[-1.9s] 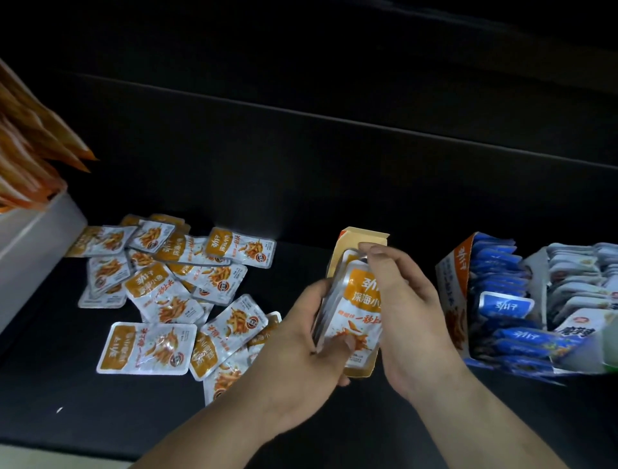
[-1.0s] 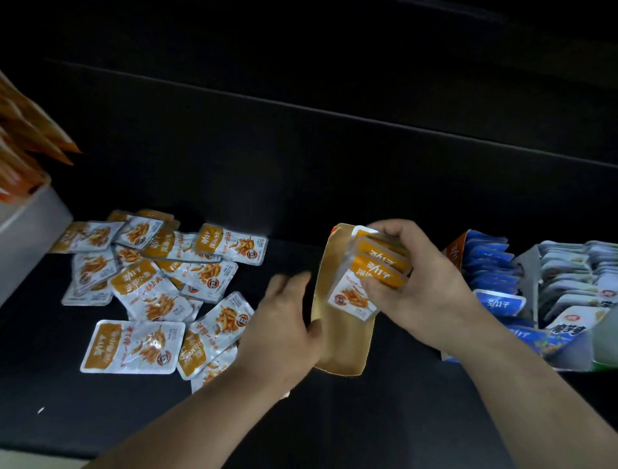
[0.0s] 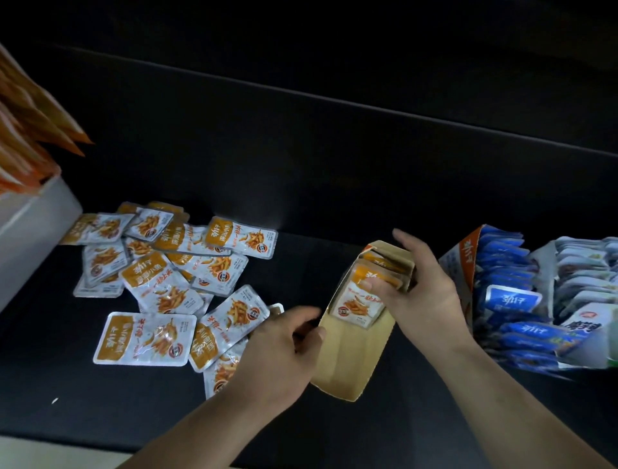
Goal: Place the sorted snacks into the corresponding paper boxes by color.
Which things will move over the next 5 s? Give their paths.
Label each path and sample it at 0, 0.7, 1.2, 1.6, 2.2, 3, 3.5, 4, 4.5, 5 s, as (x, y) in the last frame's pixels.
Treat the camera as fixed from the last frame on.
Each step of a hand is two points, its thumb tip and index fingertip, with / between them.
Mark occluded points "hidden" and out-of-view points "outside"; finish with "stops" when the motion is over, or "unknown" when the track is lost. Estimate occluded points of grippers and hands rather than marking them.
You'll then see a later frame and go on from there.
second stack of orange and white snack packets: (228, 337) (228, 337) (228, 337) (231, 359) (240, 361) (238, 369) (248, 351) (236, 349) (251, 335) (252, 340)
orange and white snack packet: (145, 339) (145, 339) (159, 336) (172, 351) (151, 326) (238, 355) (255, 334) (242, 350) (260, 326) (259, 332)
orange and white snack packet: (159, 286) (159, 286) (159, 286) (159, 286) (159, 286) (159, 286) (159, 286) (159, 286) (170, 300) (184, 363)
left hand: (322, 325)/(326, 306) (265, 393)/(249, 327) (171, 357)/(162, 302) (155, 385)/(152, 337) (133, 351)/(127, 310) (227, 368)/(201, 363) (217, 368)/(205, 338) (232, 393)/(240, 352) (182, 338)/(190, 292) (182, 378)/(170, 345)
right hand: (367, 283)/(393, 228) (224, 325)/(222, 313) (217, 372)/(227, 300) (200, 374)/(237, 320) (216, 349)/(281, 310) (247, 362)/(259, 333) (256, 340)/(266, 315) (238, 361)/(242, 325) (260, 333)/(254, 297) (255, 342)/(253, 305)

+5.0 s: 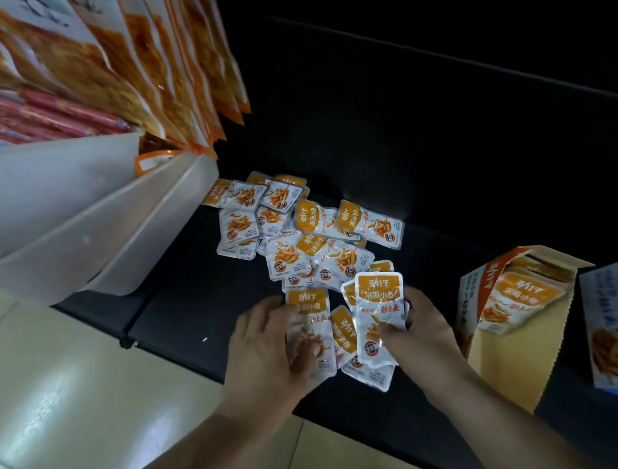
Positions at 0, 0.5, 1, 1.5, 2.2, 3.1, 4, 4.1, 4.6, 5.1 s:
second stack of orange and white snack packets: (375, 324) (375, 321) (388, 316) (386, 311) (390, 326) (547, 267) (602, 333) (610, 334) (565, 328) (519, 324)
orange and white snack packet: (380, 317) (379, 310) (394, 305) (392, 304) hidden hidden hidden hidden hidden hidden
orange and white snack packet: (311, 332) (346, 341) (325, 329) (347, 360) hidden hidden hidden hidden hidden hidden
left hand: (314, 345)/(303, 313) (341, 349)/(335, 330) (314, 343)/(319, 336) (352, 363)/(336, 331) (384, 337)/(382, 312) (521, 321)/(520, 239) (606, 368)/(583, 257) (603, 368)/(586, 256) (493, 345)/(494, 304) (471, 343)/(490, 320)
right hand: (381, 326)/(382, 291) (375, 321)/(381, 297) (392, 316)/(400, 289) (388, 320)/(410, 267) (385, 317)/(394, 290) (511, 320)/outside (570, 364)/outside (577, 367)/outside (538, 353)/(584, 294) (522, 343)/(553, 294)

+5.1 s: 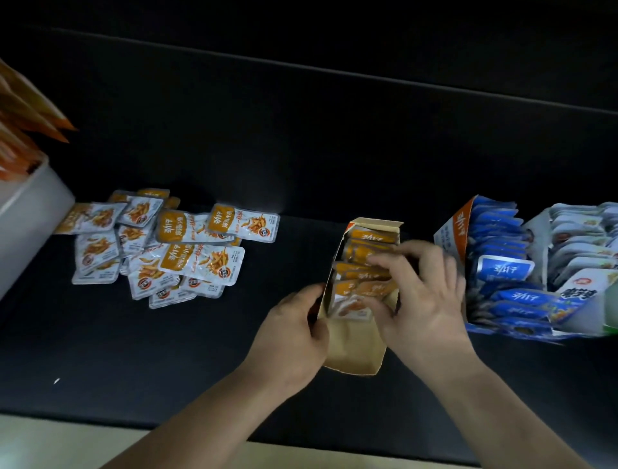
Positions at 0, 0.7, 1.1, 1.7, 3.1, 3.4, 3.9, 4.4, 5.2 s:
second stack of orange and white snack packets: (361, 288) (365, 296) (360, 283) (368, 288) (349, 296) stops
bunch of orange and white snack packets: (157, 246) (157, 246) (157, 246) (157, 246) (157, 246) (153, 244) (147, 307) (124, 311) (95, 311)
orange and white snack packet: hidden hidden hidden hidden hidden hidden hidden (120, 303) (152, 325)
left hand: (327, 316)/(339, 290) (343, 299)/(339, 280) (337, 305)/(337, 272) (337, 292)/(339, 284) (160, 260)/(137, 210) (164, 259)/(138, 194) (198, 333)/(168, 256) (108, 338)/(131, 292) (131, 343)/(138, 313)
right hand: (369, 305)/(376, 255) (369, 319)/(399, 261) (368, 304)/(384, 246) (366, 305)/(399, 266) (203, 263)/(220, 221) (183, 264)/(207, 209) (180, 364)/(201, 266) (189, 368)/(201, 270) (221, 342)/(197, 288)

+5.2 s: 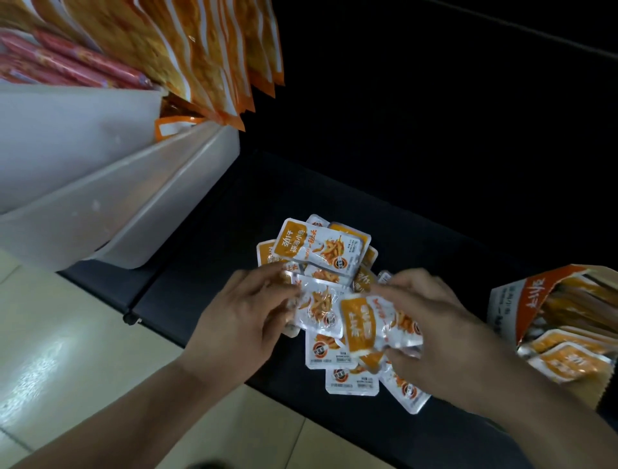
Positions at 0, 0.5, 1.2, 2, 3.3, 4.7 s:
third stack of orange and white snack packets: (379, 324) (372, 332) (370, 315) (407, 293) (415, 290) outside
orange and white snack packet: (307, 304) (296, 295) (365, 323) (409, 303) hidden hidden
orange and white snack packet: (318, 247) (318, 247) (318, 247) (317, 221) (452, 297) hidden
left hand: (286, 315)/(296, 287) (289, 308)/(282, 298) (357, 310)/(353, 285) (301, 218)/(317, 203) (431, 290)/(418, 255) outside
right hand: (382, 349)/(369, 284) (368, 357)/(369, 295) (392, 299)/(376, 302) (414, 298)/(417, 253) (423, 305)/(447, 240) outside

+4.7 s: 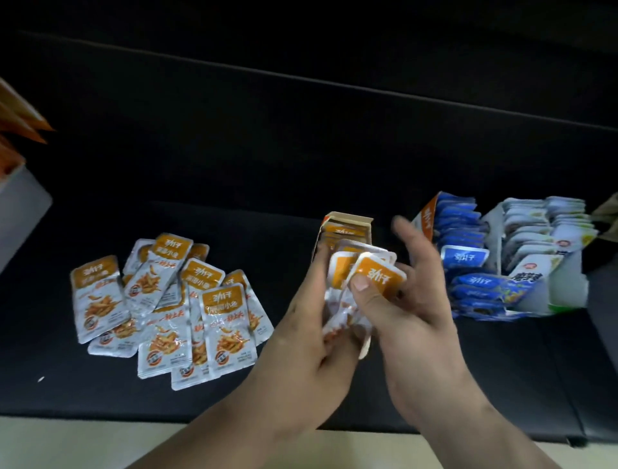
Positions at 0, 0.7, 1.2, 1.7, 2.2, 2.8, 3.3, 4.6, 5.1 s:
third stack of orange and white snack packets: (359, 290) (350, 306) (349, 304) (346, 311) (339, 315) (342, 317) (344, 302) (326, 307) (326, 307)
left hand: (357, 325)/(341, 238) (331, 329)/(326, 260) (329, 324)/(322, 292) (330, 322)/(332, 306) (324, 331)/(312, 272) (320, 327)/(323, 301) (329, 311)/(309, 268) (249, 329)/(252, 302) (171, 348)/(164, 293)
right hand: (356, 288)/(386, 225) (352, 332)/(349, 253) (339, 328)/(343, 286) (347, 326)/(336, 289) (347, 323)/(377, 264) (345, 327)/(355, 285) (342, 318)/(370, 256) (284, 313)/(289, 271) (189, 355)/(202, 283)

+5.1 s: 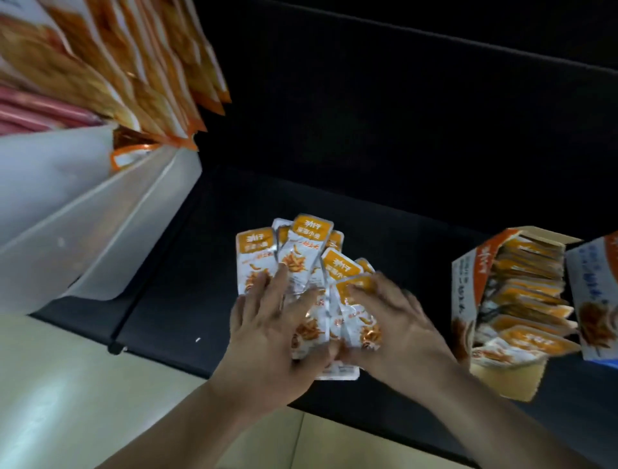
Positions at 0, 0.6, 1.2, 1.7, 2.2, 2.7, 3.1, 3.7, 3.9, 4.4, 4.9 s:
bunch of orange and white snack packets: (307, 295) (327, 301) (347, 296) (368, 272) (366, 230) (358, 309) (355, 306) (366, 331) (366, 329) (352, 367) (398, 331)
orange and white snack packet: hidden hidden hidden hidden (258, 328) (258, 328) (258, 328) (265, 319) (244, 304) (284, 365) hidden
orange and white snack packet: hidden (330, 339) (348, 358) (308, 399) (308, 399) (308, 399) (308, 399) (308, 399) (308, 399) (307, 395) (392, 328)
left hand: (332, 342)/(318, 282) (313, 296)/(323, 269) (352, 277)/(341, 251) (373, 262)/(363, 236) (372, 233)/(364, 218) (352, 304)/(345, 297) (356, 299)/(357, 272) (263, 332)/(245, 291) (230, 294)/(232, 308) (301, 380)/(294, 389) (366, 319)/(373, 293)
right hand: (337, 350)/(349, 277) (358, 303)/(353, 268) (357, 274)/(366, 240) (389, 260)/(384, 226) (378, 296)/(392, 244) (389, 269)/(396, 232) (361, 266)/(351, 258) (354, 309)/(370, 275) (358, 313)/(376, 257) (337, 354)/(351, 292) (398, 291)/(415, 244)

